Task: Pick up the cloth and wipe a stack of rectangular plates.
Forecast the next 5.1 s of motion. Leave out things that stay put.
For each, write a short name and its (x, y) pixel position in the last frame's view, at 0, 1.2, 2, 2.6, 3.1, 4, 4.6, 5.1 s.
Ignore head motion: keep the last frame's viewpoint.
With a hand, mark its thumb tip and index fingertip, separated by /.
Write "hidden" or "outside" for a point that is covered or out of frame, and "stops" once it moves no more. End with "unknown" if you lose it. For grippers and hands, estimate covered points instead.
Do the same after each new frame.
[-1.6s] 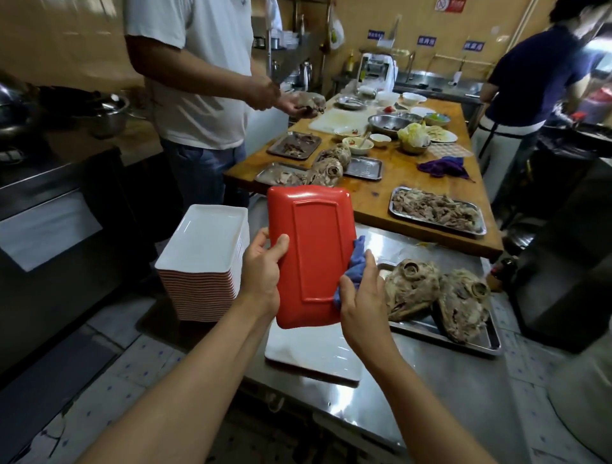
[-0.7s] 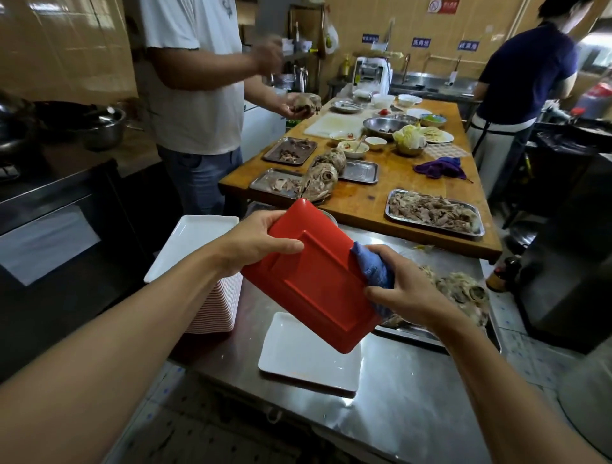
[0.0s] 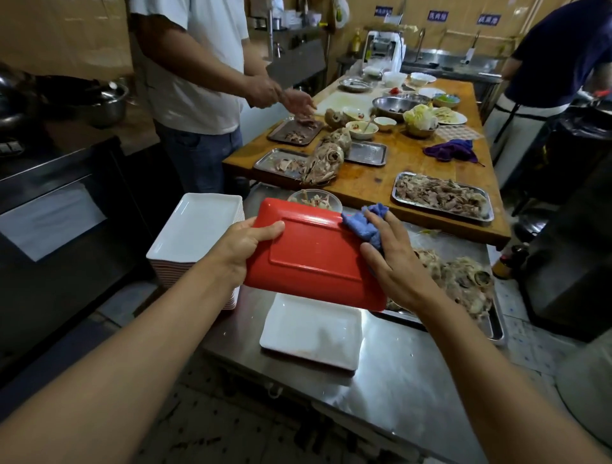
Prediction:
blue cloth: (364, 224) (289, 242) (331, 244) (279, 244) (283, 250) (330, 298) (333, 339) (278, 334)
red and white rectangular plate: (314, 255) (282, 261) (250, 238) (187, 227) (192, 230) (197, 224) stops
left hand: (285, 227)/(286, 222) (248, 243)/(256, 236) (208, 224)/(214, 214) (184, 254)/(185, 248) (188, 276)/(189, 262) (263, 306)/(260, 285) (262, 332)/(267, 326) (266, 332)/(266, 330)
right hand: (361, 241)/(364, 211) (294, 264)/(288, 226) (332, 244)/(337, 237) (279, 240)/(283, 233) (284, 247)/(287, 240) (335, 306)/(335, 289) (340, 353)/(330, 345) (278, 345)/(273, 342)

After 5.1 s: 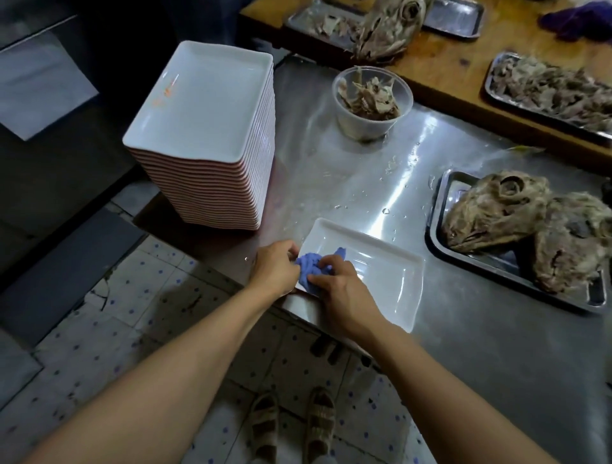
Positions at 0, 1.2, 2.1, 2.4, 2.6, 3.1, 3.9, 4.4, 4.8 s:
blue cloth: (314, 269) (347, 256) (411, 300) (436, 283) (445, 287) (484, 277) (389, 91) (521, 95) (532, 215)
red and white rectangular plate: (364, 273) (357, 268) (359, 271) (359, 272) (356, 270) (380, 244) (333, 263) (371, 216) (406, 171)
left hand: (297, 262)/(297, 261) (290, 265)/(296, 262) (299, 260)/(291, 251) (357, 310)/(375, 268) (345, 304)/(373, 278) (372, 242)/(376, 233) (310, 204)/(324, 189) (321, 164)/(329, 148) (340, 135)/(347, 124)
right hand: (314, 283)/(306, 278) (352, 275)/(347, 257) (427, 310)/(423, 308) (440, 295)/(441, 288) (446, 297)/(447, 290) (470, 279)/(473, 270) (358, 155)/(350, 117) (419, 148)/(451, 104) (441, 224)/(492, 175)

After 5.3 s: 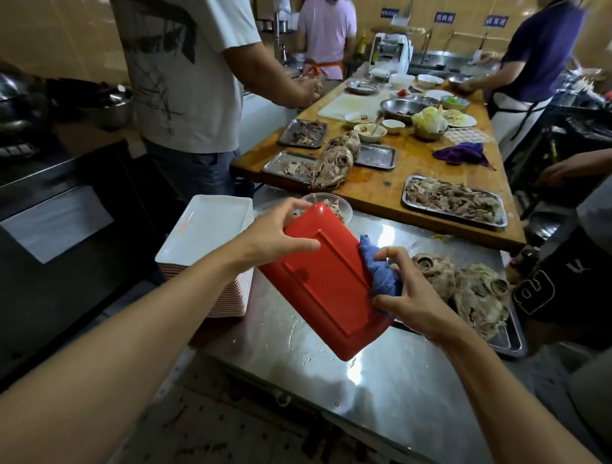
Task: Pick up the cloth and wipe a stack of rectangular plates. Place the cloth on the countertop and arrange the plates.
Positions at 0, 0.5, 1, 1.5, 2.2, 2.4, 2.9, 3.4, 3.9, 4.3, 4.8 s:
blue cloth: (381, 272) (374, 238) (389, 251) (305, 246) (343, 284) (366, 318) (374, 358) (384, 365) stops
red and white rectangular plate: (325, 279) (317, 262) (332, 255) (314, 269) (271, 283) (277, 281) (314, 300) (306, 285) (244, 249) (197, 224) (209, 225)
left hand: (320, 242)/(313, 208) (288, 235)/(284, 222) (306, 239)/(301, 237) (279, 253)/(282, 242) (241, 268)/(240, 256) (258, 268)/(257, 254) (308, 307)/(311, 301) (306, 292)/(305, 286) (239, 274)/(243, 273) (200, 255)/(199, 239) (171, 234)/(174, 220)
right hand: (373, 299)/(371, 262) (377, 272)/(369, 237) (381, 288)/(379, 255) (291, 274)/(288, 238) (340, 287)/(335, 282) (361, 320)/(368, 306) (376, 373)/(382, 353) (343, 261)/(332, 276) (280, 247)/(276, 249) (235, 225)/(227, 233) (241, 228)/(230, 228)

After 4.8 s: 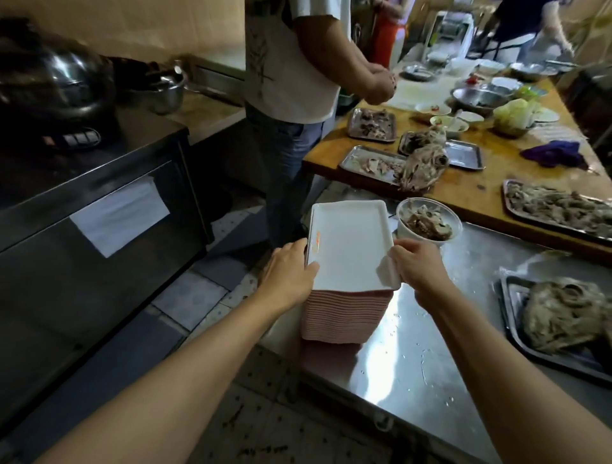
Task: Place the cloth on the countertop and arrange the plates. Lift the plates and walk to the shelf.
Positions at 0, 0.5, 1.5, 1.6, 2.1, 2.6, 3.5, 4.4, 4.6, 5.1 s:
red and white rectangular plate: (351, 245) (349, 248) (345, 246) (345, 246) (332, 255) (331, 261) (310, 249) outside outside outside
stack of red and white rectangular plates: (348, 270) (348, 270) (345, 271) (344, 271) (332, 274) (328, 278) (310, 265) outside outside outside
left hand: (314, 256)/(308, 237) (310, 258)/(310, 239) (302, 242)/(337, 251) (301, 241)/(335, 249) (292, 248)/(320, 252) (304, 265)/(322, 274) (281, 285)/(277, 245) outside outside outside
right hand: (393, 251)/(379, 250) (386, 256)/(380, 250) (368, 251)/(352, 257) (367, 252)/(353, 257) (352, 270)/(343, 268) (348, 285)/(340, 272) (338, 285)/(331, 262) (25, 240)/(33, 162) outside outside/(2, 100)

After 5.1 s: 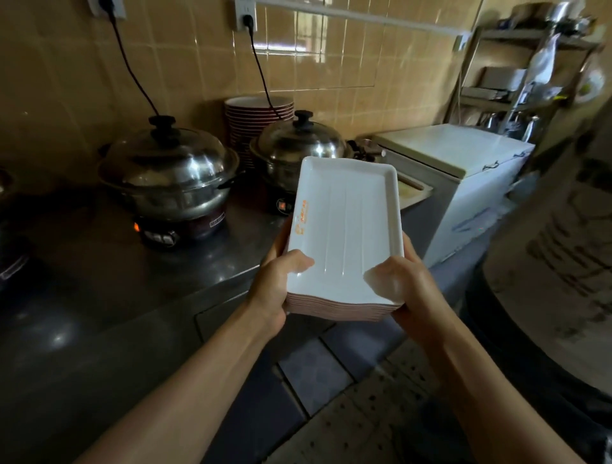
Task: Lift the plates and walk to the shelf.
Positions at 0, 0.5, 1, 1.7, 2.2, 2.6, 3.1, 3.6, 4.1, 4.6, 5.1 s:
red and white rectangular plate: (346, 230) (360, 168) (392, 139) (472, 132) (514, 123) (539, 116) (574, 109) (584, 104) (591, 100) (590, 98) (578, 90)
stack of red and white rectangular plates: (345, 239) (359, 171) (389, 140) (470, 133) (512, 124) (537, 117) (572, 111) (583, 105) (591, 101) (590, 99) (579, 92)
left hand: (314, 265)/(312, 226) (335, 184)/(335, 165) (367, 146)/(376, 144) (452, 137)/(455, 129) (492, 128)/(498, 118) (522, 118)/(526, 111) (559, 112)/(561, 105) (571, 106)/(572, 102) (581, 102)/(583, 97) (583, 100)/(583, 95) (574, 93)/(571, 90)
right hand: (371, 267)/(374, 219) (372, 189)/(379, 163) (395, 155)/(406, 136) (478, 144)/(485, 129) (519, 135)/(527, 121) (541, 125)/(552, 115) (579, 116)/(585, 108) (588, 109)/(595, 102) (597, 105)/(599, 99) (597, 103)/(597, 96) (585, 95)/(583, 88)

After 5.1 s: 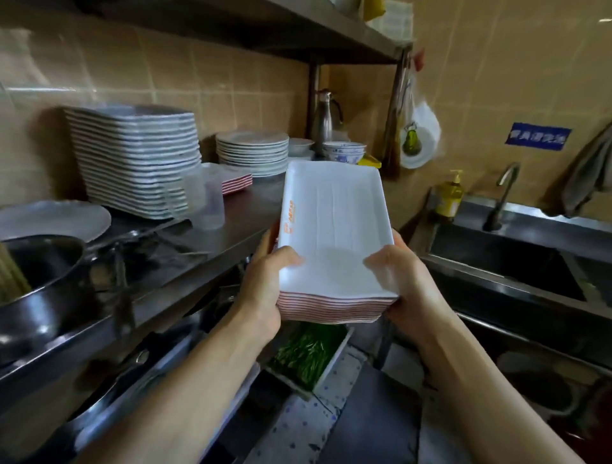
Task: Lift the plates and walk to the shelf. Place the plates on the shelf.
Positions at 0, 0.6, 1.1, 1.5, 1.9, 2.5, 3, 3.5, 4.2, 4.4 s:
red and white rectangular plate: (337, 229) (303, 156) (257, 137) (241, 136) (241, 135) (244, 133) (237, 134) (224, 135) (232, 133) (242, 129)
stack of red and white rectangular plates: (337, 242) (306, 166) (263, 150) (247, 151) (248, 150) (249, 150) (243, 152) (231, 154) (238, 151) (247, 146)
left hand: (304, 263)/(305, 226) (300, 175)/(285, 154) (250, 156)/(239, 143) (236, 153)/(228, 146) (238, 149)/(243, 150) (239, 149)/(244, 154) (258, 160)/(218, 140) (234, 171)/(200, 140) (242, 171)/(209, 147) (251, 162)/(219, 141)
right hand: (367, 265)/(358, 214) (324, 171)/(308, 152) (279, 146)/(263, 139) (260, 144)/(248, 142) (254, 142)/(241, 145) (262, 178)/(250, 136) (256, 176)/(248, 143) (242, 175)/(235, 146) (245, 172)/(234, 138) (248, 164)/(235, 135)

